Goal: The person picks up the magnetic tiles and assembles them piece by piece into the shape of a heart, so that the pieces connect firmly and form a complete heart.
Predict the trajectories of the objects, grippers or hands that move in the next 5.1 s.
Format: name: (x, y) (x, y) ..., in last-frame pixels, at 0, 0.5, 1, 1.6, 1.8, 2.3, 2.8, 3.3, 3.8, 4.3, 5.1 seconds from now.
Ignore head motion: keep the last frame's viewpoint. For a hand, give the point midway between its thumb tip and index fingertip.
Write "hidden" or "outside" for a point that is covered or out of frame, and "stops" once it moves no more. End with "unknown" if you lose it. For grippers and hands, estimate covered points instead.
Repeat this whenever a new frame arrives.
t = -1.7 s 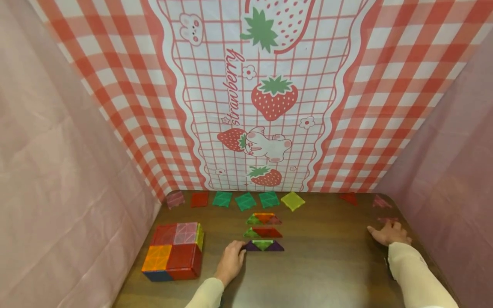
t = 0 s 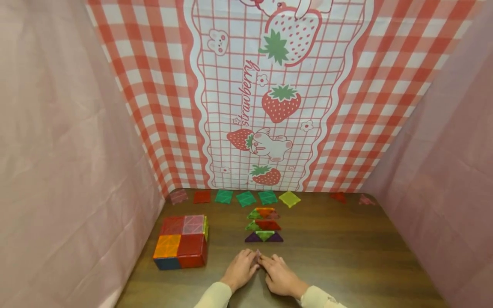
red triangle tile: (338, 197) (338, 197) (338, 197) (338, 197) (338, 197) (337, 198) (334, 213) (322, 236) (296, 254) (274, 256) (267, 256)
right hand: (267, 266) (268, 266) (287, 258) (339, 206) (341, 204) (336, 201) (335, 219) (327, 243) (304, 260) (283, 264) (275, 266)

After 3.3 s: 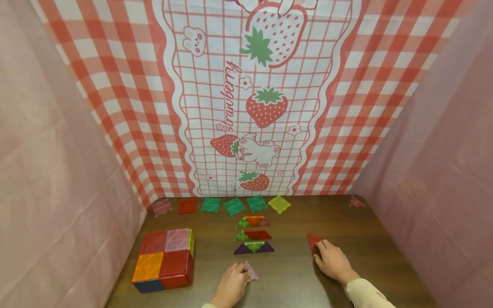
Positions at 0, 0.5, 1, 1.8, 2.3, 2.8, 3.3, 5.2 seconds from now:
red triangle tile: (313, 242) (287, 264) (264, 268) stops
pink triangle tile: (357, 202) (357, 202) (357, 202) (357, 202) (357, 202) (357, 202) (357, 202) (342, 216)
right hand: (319, 250) (296, 270) (274, 276) (266, 279) (267, 280) (308, 246) (338, 219) (340, 227)

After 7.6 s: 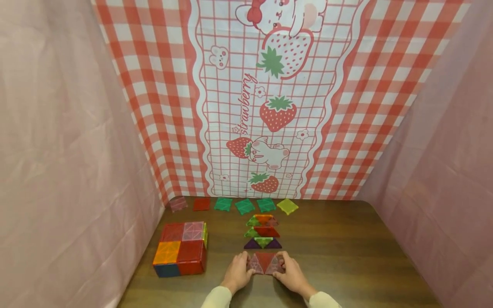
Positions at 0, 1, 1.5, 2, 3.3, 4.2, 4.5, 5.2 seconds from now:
yellow square tile: (287, 206) (287, 206) (287, 206) (287, 206) (296, 222) (305, 246) (298, 245) (281, 251)
right hand: (278, 264) (279, 257) (304, 228) (300, 203) (300, 225) (312, 244) (301, 246) (285, 250)

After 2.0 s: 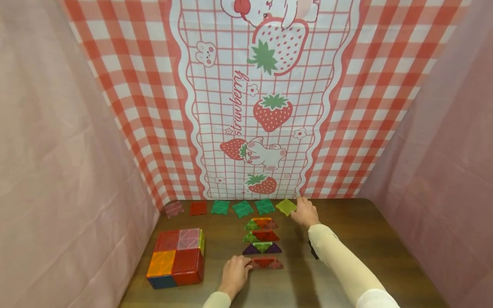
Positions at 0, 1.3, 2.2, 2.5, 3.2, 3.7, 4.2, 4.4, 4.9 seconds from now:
yellow square tile: (287, 207) (296, 223) (306, 249) (298, 249) (281, 256) (282, 256) (282, 256) (282, 256) (288, 257)
left hand: (256, 263) (257, 263) (259, 269) (259, 269) (259, 269) (259, 269) (258, 258) (260, 257) (268, 257)
right hand: (299, 204) (301, 227) (313, 248) (302, 250) (285, 255) (284, 255) (285, 256) (285, 256) (290, 256)

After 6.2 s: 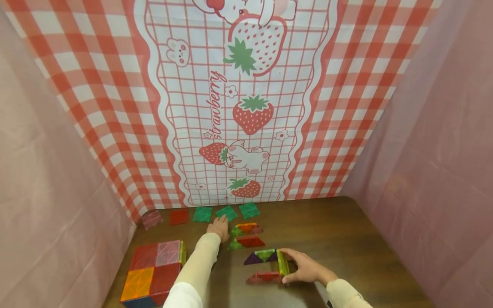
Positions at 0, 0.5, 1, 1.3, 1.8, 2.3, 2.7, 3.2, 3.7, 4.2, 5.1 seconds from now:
green square tile: (226, 214) (223, 219) (221, 225) (220, 229) (214, 233) (246, 242) (268, 262) (268, 264) (263, 267) stops
left hand: (232, 225) (226, 236) (227, 233) (225, 235) (214, 232) (249, 243) (270, 260) (270, 262) (270, 267) (269, 268) (220, 241)

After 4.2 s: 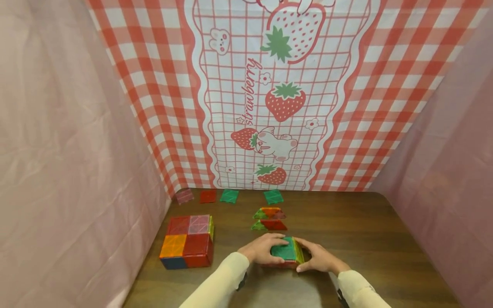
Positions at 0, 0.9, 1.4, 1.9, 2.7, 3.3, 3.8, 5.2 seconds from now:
green square tile: (229, 196) (229, 196) (230, 196) (232, 206) (235, 223) (238, 233) (246, 244) (263, 250)
left hand: (291, 250) (246, 222) (237, 209) unknown
right hand: (298, 251) (299, 252) (299, 254) (299, 254) (299, 252) (299, 253) (299, 254) (288, 246)

